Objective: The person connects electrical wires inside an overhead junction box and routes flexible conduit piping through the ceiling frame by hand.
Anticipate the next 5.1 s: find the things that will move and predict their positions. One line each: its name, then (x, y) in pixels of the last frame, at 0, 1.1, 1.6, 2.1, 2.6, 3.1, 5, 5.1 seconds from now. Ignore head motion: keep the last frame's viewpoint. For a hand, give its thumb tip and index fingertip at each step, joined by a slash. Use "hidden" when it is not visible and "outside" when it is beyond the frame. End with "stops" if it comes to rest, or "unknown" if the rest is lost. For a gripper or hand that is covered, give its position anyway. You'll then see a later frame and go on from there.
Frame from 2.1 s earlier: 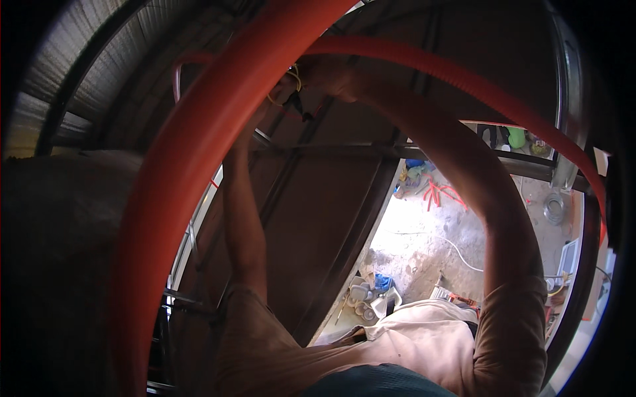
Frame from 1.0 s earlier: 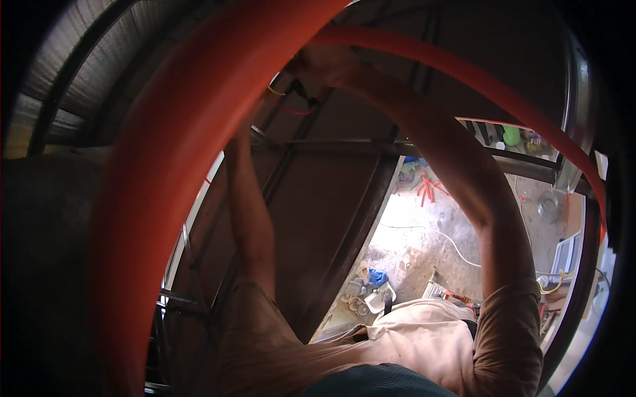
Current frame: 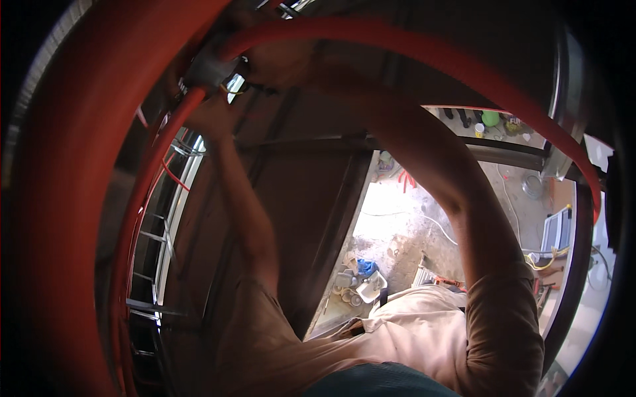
left hand: (216, 71)/(177, 66) (218, 71)/(184, 73) (213, 77)/(191, 74) (228, 75)/(190, 60) (227, 103)/(221, 102) (243, 86)/(243, 90) (254, 85)/(249, 86) (255, 85)/(250, 85)
right hand: (237, 57)/(227, 35) (230, 57)/(233, 35) (239, 60)/(223, 44) (282, 60)/(254, 36) (273, 82)/(270, 81) (282, 85)/(281, 86) (287, 80)/(282, 75) (280, 77)/(276, 70)

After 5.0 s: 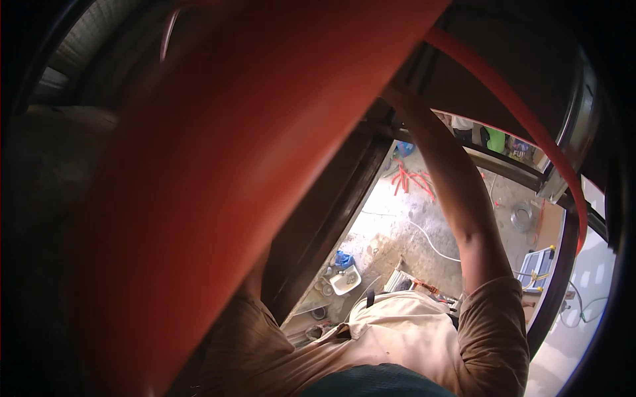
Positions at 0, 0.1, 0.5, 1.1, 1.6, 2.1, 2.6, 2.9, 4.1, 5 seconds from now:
left hand: (297, 52)/(291, 52) (298, 52)/(292, 52) (295, 54)/(292, 53) (298, 38)/(299, 43) (293, 42)/(295, 39) (293, 49)/(294, 42) (279, 57)/(281, 47) (278, 58)/(275, 56) (287, 56)/(286, 50) (271, 61)/(274, 53)
right hand: (325, 56)/(320, 51) (317, 53)/(313, 46) (312, 28)/(298, 25) (305, 22)/(293, 11) (326, 50)/(320, 37) (313, 38)/(315, 29) (315, 43)/(314, 38) (330, 64)/(339, 54) (290, 12)/(286, 3) (298, 46)/(302, 34)

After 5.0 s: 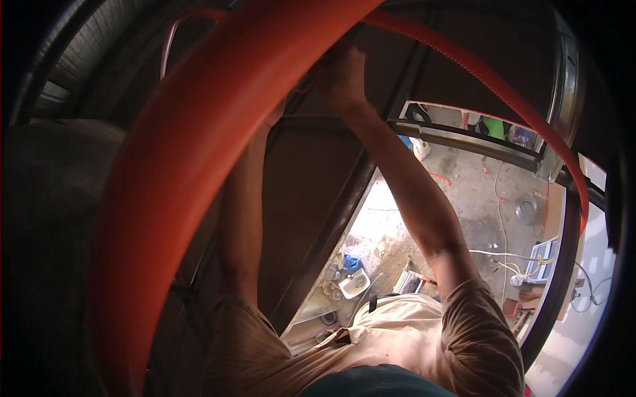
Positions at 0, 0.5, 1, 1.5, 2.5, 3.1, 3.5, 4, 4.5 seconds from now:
left hand: (276, 64)/(278, 56) (288, 60)/(286, 49) (294, 58)/(293, 55) (298, 56)/(296, 56) (287, 59)/(288, 49) (275, 73)/(280, 67) (291, 62)/(290, 56) (294, 57)/(294, 53) (303, 58)/(304, 52)
right hand: (300, 48)/(303, 37) (328, 49)/(328, 41) (344, 71)/(343, 63) (319, 22)/(315, 14) (307, 53)/(308, 41) (318, 60)/(318, 52) (340, 63)/(336, 57) (314, 31)/(310, 25) (309, 15)/(308, 2)

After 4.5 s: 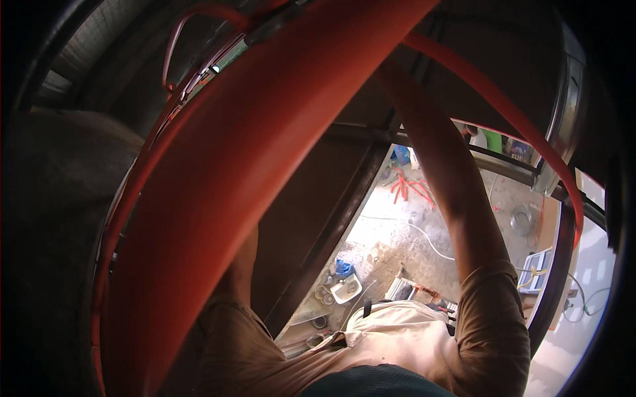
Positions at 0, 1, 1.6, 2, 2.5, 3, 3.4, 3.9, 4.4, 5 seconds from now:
left hand: (303, 65)/(303, 59) (291, 66)/(290, 61) (290, 67)/(287, 61) (297, 68)/(292, 63) (281, 74)/(276, 70) (287, 67)/(286, 58) (288, 67)/(288, 58) (287, 66)/(288, 61) (291, 66)/(289, 61) (287, 61)/(286, 61)
right hand: (310, 21)/(309, 8) (322, 55)/(319, 48) (365, 84)/(362, 75) (308, 38)/(311, 23) (289, 30)/(292, 26) (341, 50)/(333, 50) (298, 59)/(309, 49) (325, 66)/(325, 61) (347, 88)/(342, 76) (338, 79)/(337, 74)

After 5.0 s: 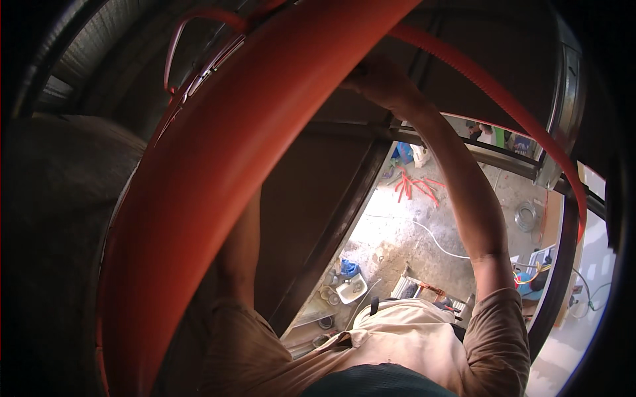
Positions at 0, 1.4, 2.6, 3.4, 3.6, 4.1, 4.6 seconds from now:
left hand: (289, 61)/(288, 61) (296, 60)/(296, 59) (294, 63)/(294, 54) (283, 65)/(281, 56) (283, 70)/(279, 59) (275, 71)/(273, 63) (286, 71)/(280, 60)
right hand: (339, 78)/(338, 73) (302, 40)/(300, 34) (315, 58)/(317, 49) (319, 61)/(313, 52) (319, 64)/(315, 53) (331, 71)/(332, 52) (330, 71)/(331, 63)

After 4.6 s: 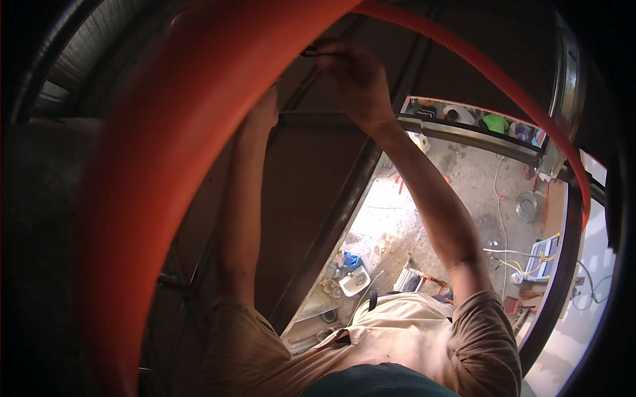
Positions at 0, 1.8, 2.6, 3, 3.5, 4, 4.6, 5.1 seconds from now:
left hand: (278, 61)/(272, 51) (275, 74)/(273, 62) (278, 51)/(278, 47) (285, 52)/(284, 47) (285, 54)/(285, 53) (290, 53)/(291, 52) (286, 57)/(288, 53) (292, 54)/(292, 52)
right hand: (323, 58)/(324, 50) (312, 76)/(320, 68) (330, 60)/(330, 66) (340, 64)/(341, 68) (345, 75)/(347, 73) (334, 60)/(340, 58) (318, 47)/(322, 48) unknown

